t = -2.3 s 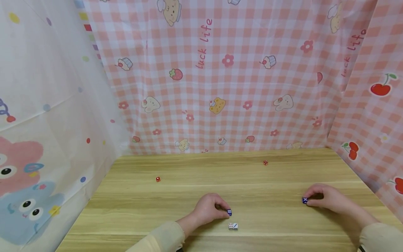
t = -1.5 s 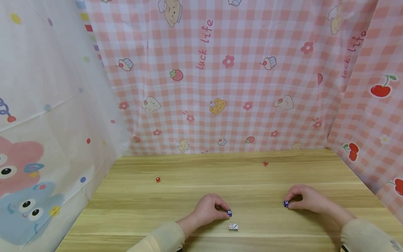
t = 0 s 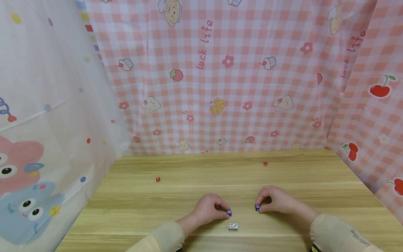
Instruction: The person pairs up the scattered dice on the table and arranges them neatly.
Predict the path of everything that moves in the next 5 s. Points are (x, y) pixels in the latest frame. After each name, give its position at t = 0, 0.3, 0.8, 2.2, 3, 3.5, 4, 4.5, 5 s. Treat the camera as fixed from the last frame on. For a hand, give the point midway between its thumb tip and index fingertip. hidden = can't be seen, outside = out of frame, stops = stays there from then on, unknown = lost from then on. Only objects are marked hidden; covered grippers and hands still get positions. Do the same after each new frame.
blue die: (258, 207) (252, 209) (245, 209) (234, 212) stops
left hand: (227, 209) (227, 209) (228, 209) (227, 209) (219, 204) (202, 194) (183, 181) (164, 171) (155, 170)
right hand: (254, 204) (249, 206) (242, 207) (232, 209) stops

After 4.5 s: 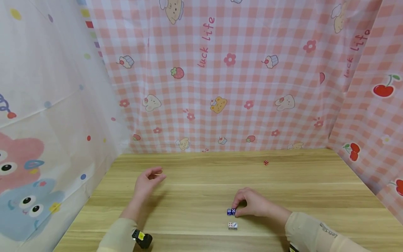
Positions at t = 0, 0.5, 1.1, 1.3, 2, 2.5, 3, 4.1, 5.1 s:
red die: (158, 178) (158, 178) (158, 178) (158, 178) (158, 177) (158, 178) (159, 178) (174, 180) (190, 181)
left hand: (165, 170) (156, 168) (157, 171) (158, 172) (159, 174) (159, 175) (160, 176) (175, 178) (190, 180)

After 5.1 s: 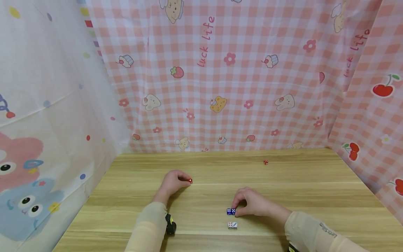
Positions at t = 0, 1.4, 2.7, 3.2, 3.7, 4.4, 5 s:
red die: (190, 181) (219, 192) (227, 198) stops
left hand: (190, 179) (217, 190) (226, 197) stops
right hand: (231, 209) (232, 207) (262, 169) (266, 160) (264, 159) (262, 160) (261, 163)

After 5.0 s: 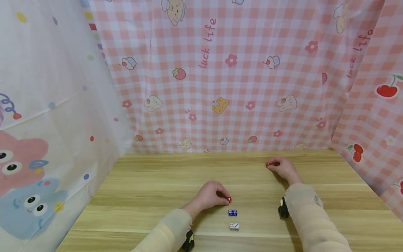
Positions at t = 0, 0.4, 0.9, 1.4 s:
red die: (267, 165) (261, 169) (252, 179) hidden
right hand: (263, 164) (256, 169) (249, 178) unknown

